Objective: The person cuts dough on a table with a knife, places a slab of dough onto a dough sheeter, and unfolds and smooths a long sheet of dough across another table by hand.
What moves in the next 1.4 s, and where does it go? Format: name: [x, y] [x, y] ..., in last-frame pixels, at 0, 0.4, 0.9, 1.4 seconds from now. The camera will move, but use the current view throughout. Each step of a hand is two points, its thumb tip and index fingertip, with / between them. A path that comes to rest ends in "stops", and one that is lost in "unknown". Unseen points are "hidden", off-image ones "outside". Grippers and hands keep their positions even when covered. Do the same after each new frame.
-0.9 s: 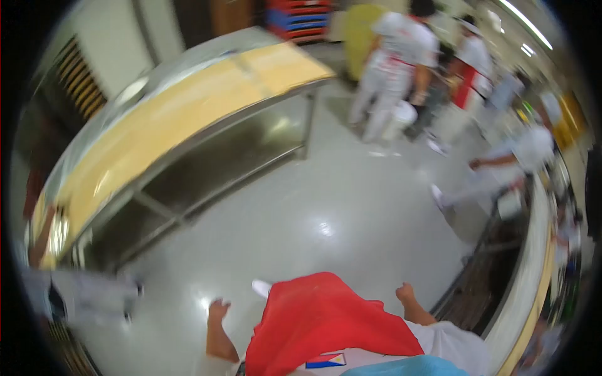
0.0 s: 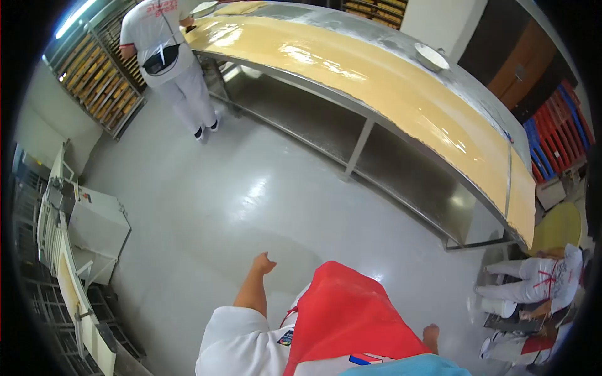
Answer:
left hand: [276, 264]/[266, 254] [264, 277]/[253, 272] [250, 272]/[239, 271] [258, 315]/[251, 323]
right hand: [427, 325]/[430, 321] [425, 278]/[427, 273] [378, 184]/[375, 189] [252, 171]/[247, 168]

